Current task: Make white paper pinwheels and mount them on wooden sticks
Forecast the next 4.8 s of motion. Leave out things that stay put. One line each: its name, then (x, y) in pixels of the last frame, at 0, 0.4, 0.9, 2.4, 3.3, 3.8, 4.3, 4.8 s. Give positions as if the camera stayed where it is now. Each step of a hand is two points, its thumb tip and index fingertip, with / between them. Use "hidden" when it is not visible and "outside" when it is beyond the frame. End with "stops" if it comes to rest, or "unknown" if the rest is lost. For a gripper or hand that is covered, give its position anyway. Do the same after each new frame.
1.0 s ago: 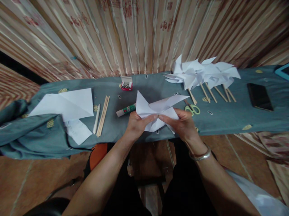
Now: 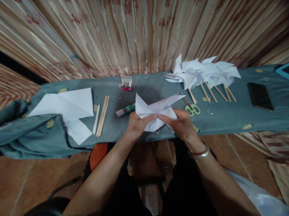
white paper pinwheel: (158, 115) (158, 114) (158, 114) (158, 117) (156, 118) (157, 115) (165, 109) (166, 108)
left hand: (159, 116)/(154, 114) (158, 116)/(154, 114) (159, 116)/(154, 115) (160, 119)/(156, 115) (157, 119)/(154, 116) (153, 115)/(152, 113) (109, 109)/(110, 105) (102, 112)/(105, 108)
right hand: (158, 117)/(159, 116) (158, 117)/(159, 116) (158, 117)/(158, 115) (159, 119)/(158, 117) (156, 119)/(159, 119) (159, 116)/(158, 115) (169, 110)/(167, 109) (170, 110)/(167, 108)

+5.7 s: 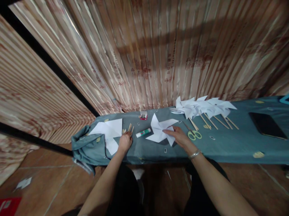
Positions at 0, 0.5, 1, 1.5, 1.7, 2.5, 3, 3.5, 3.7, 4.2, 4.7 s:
white paper pinwheel: (162, 130) (159, 135) (164, 143) (170, 144) (170, 143) (168, 139) (169, 136) (178, 137) (177, 136) (178, 135) (176, 134)
wooden stick: (128, 133) (137, 127) (155, 136) (161, 138) (162, 137) (159, 137) stops
left hand: (129, 137)/(132, 135) (136, 131)/(139, 128) (158, 139)/(158, 140) (162, 142)/(162, 143) (162, 142)/(162, 143) (162, 140)/(159, 146) (162, 142)/(162, 140) (159, 142)/(163, 140) (159, 142)/(163, 140) (162, 143)/(163, 141) (162, 144)/(163, 142)
right hand: (163, 131)/(164, 131) (160, 135)/(159, 134) (166, 141)/(163, 139) (171, 143)/(170, 138) (171, 142)/(170, 138) (171, 138)/(169, 135) (170, 132)/(168, 133) (174, 133)/(173, 136) (172, 134)/(173, 135) (173, 135)/(173, 137) (173, 137)/(172, 134)

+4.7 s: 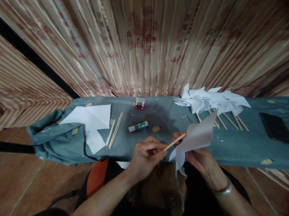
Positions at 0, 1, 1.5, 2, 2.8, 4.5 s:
white paper pinwheel: (192, 140) (160, 143) (159, 150) stops
wooden stick: (167, 148) (152, 177) (154, 183) (156, 183) (156, 182) (163, 186)
left hand: (169, 152)/(170, 148) (159, 164)/(159, 156) (163, 167)/(159, 163) (164, 166)/(160, 163) (163, 166)/(160, 163) (166, 182)/(164, 174)
right hand: (189, 145)/(182, 138) (158, 145)/(162, 143) (160, 149)/(160, 146) (159, 150)/(157, 143) (161, 150)/(156, 142) (161, 150)/(159, 145)

